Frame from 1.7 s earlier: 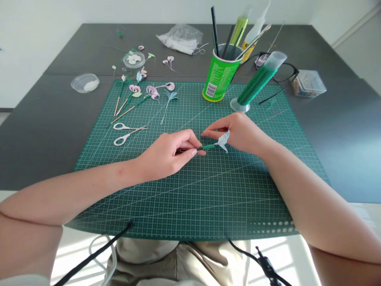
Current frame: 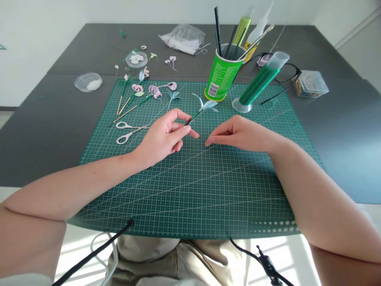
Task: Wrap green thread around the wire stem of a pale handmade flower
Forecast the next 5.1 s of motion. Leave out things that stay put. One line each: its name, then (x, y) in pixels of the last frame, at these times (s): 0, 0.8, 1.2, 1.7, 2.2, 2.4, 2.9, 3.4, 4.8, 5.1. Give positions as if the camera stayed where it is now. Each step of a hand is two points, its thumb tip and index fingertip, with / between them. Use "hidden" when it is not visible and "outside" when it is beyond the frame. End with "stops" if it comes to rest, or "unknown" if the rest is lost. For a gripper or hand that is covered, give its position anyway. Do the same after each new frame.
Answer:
pale blue handmade flower on a thread-wrapped stem: (195, 116) (203, 141) (207, 149) (208, 151) (210, 156) (210, 154) (209, 147) stops
left hand: (190, 129)/(190, 124) (197, 148)/(198, 147) (196, 151)/(204, 151) (199, 153)/(202, 154) (198, 158)/(203, 158) (200, 156)/(204, 156) (201, 149)/(202, 151) (200, 151)/(200, 152) (203, 156)/(198, 155) (203, 153)/(198, 153)
right hand: (207, 141)/(205, 148) (214, 143)/(212, 149) (208, 132)/(204, 134) (206, 122)/(202, 127) (204, 129)/(200, 132) (205, 125)/(202, 130) (205, 127)/(204, 134) (204, 130)/(203, 137) (222, 101)/(201, 136) (222, 100)/(202, 135)

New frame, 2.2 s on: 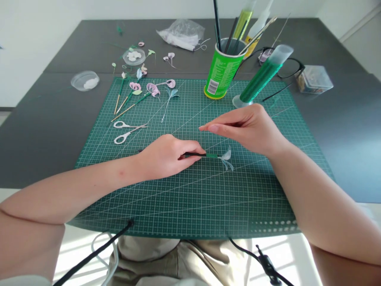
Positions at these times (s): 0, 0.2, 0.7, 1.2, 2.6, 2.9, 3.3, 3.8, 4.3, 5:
pale blue handmade flower on a thread-wrapped stem: (210, 156) (210, 153) (209, 147) (209, 148) (207, 149) (207, 149) (206, 148) (205, 148) (206, 147) (206, 151)
left hand: (198, 158)/(203, 158) (200, 156)/(204, 156) (200, 149)/(202, 151) (200, 151)/(200, 151) (203, 155)/(198, 155) (203, 153)/(197, 153) (203, 152)/(197, 153) (202, 151)/(196, 153) (200, 151)/(198, 149) (201, 157)/(195, 156)
right hand: (204, 128)/(199, 131) (205, 124)/(202, 129) (205, 126)/(204, 134) (204, 129)/(202, 136) (222, 99)/(201, 135) (222, 98)/(202, 134) (230, 93)/(202, 134) (224, 98)/(200, 138) (223, 99)/(201, 139) (222, 104)/(199, 140)

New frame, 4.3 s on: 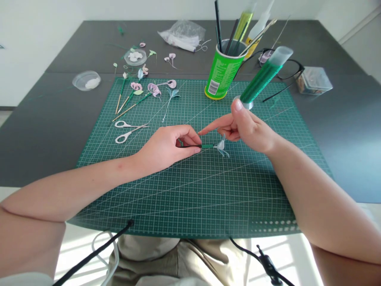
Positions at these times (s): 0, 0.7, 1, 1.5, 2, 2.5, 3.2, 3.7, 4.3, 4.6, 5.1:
right hand: (224, 99)/(202, 139) (222, 104)/(200, 139) (221, 105)/(200, 141) (220, 106)/(200, 142) (219, 107)/(200, 142) (220, 107)/(201, 143) (221, 103)/(201, 141) (221, 104)/(199, 140) (226, 99)/(205, 141) (225, 101)/(204, 140) (230, 99)/(202, 140)

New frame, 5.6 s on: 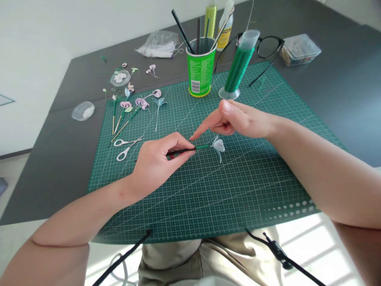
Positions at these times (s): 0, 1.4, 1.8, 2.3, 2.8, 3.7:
pale blue handmade flower on a thread-wrapped stem: (201, 147) (199, 145) (197, 145) (199, 148) (198, 147) (204, 157)
left hand: (192, 152)/(192, 151) (192, 149)/(190, 150) (193, 149)/(192, 146) (195, 155)/(194, 154) (195, 154)/(191, 154) (195, 159)/(200, 158)
right hand: (206, 103)/(197, 143) (205, 106)/(196, 141) (204, 107)/(195, 142) (205, 111)/(194, 145) (207, 122)/(189, 142) (205, 97)/(194, 125)

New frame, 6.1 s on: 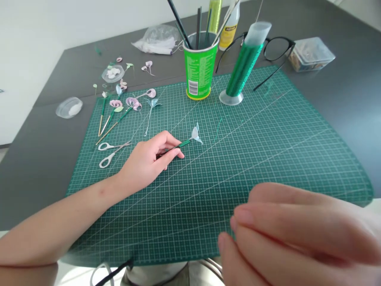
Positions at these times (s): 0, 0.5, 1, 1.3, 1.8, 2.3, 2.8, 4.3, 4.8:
pale blue handmade flower on a thread-wrapped stem: (184, 144) (184, 144) (180, 143) (177, 136) (166, 125) (165, 125) (185, 154) (152, 120) (162, 125)
left hand: (180, 150)/(177, 150) (179, 149)/(177, 149) (178, 149)/(175, 147) (182, 143)/(172, 143) (165, 135)/(161, 133) (169, 138)/(161, 134) (178, 157)/(182, 160) (149, 130)/(152, 125) (158, 136)/(163, 133)

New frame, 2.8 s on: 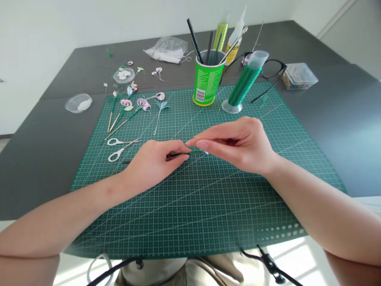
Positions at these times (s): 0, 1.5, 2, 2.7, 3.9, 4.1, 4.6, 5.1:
pale blue handmade flower on a thread-wrapped stem: (192, 153) (173, 119) (178, 124) (186, 133) (195, 148) (191, 141) (190, 138) (191, 138)
left hand: (185, 155)/(189, 158) (170, 127)/(172, 123) (174, 133)/(179, 131) (182, 140)/(185, 137) (187, 154)/(190, 153) (183, 147)/(189, 145) stops
right hand: (193, 145)/(189, 151) (195, 148)/(176, 138) (244, 87)/(227, 120) (232, 112)/(228, 74) (211, 112)/(217, 127) (213, 115)/(216, 124) (216, 111)/(228, 138) (218, 115)/(229, 135)

